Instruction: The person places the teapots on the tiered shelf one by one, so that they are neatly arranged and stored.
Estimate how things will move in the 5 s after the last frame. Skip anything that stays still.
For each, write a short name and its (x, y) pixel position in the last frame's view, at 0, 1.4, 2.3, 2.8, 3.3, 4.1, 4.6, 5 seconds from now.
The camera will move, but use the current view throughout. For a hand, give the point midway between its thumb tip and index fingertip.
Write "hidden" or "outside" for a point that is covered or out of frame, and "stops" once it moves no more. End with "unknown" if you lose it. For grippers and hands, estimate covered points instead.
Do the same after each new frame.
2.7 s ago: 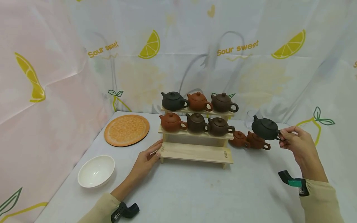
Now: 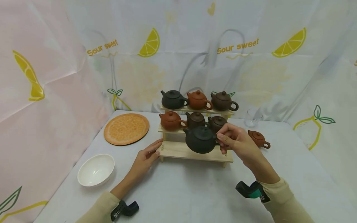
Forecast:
dark green clay teapot: (201, 139) (174, 145) (171, 146) stops
right hand: (214, 138) (185, 144) (180, 146) (180, 147) (179, 147) (208, 153) (225, 148) (238, 140)

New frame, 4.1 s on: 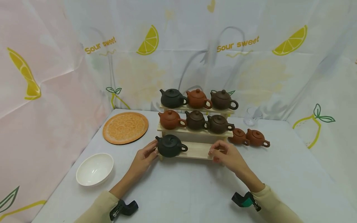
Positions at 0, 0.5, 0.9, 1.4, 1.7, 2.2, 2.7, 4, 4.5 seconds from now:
right hand: (207, 152) (225, 147) (238, 139) (256, 135) (264, 135) (266, 139) (263, 141) (266, 138) (266, 135)

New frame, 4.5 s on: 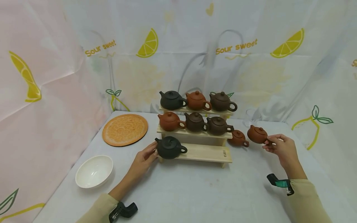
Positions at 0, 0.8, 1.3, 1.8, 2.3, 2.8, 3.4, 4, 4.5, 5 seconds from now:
reddish-brown clay teapot: (258, 135) (258, 132) (254, 132) (248, 133) (238, 137) (225, 141) (213, 145) (204, 145) (197, 147) (194, 147)
right hand: (266, 136) (267, 134) (264, 135) (259, 137) (251, 139) (236, 143) (222, 146) (213, 148) (205, 150) (201, 150)

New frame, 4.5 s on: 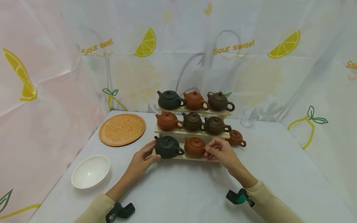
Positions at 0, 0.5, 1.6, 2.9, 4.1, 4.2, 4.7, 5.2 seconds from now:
right hand: (203, 149) (199, 150) (205, 149) (241, 139) (243, 139) (244, 139) (246, 139) (248, 142)

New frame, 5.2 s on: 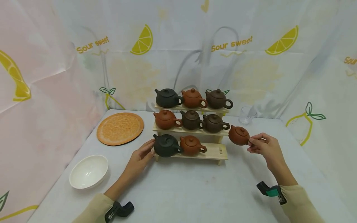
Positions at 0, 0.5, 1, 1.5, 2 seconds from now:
reddish-brown clay teapot: (239, 136) (239, 140) (236, 144) (221, 147) (216, 148)
right hand: (247, 139) (248, 143) (245, 148) (230, 150) (224, 150)

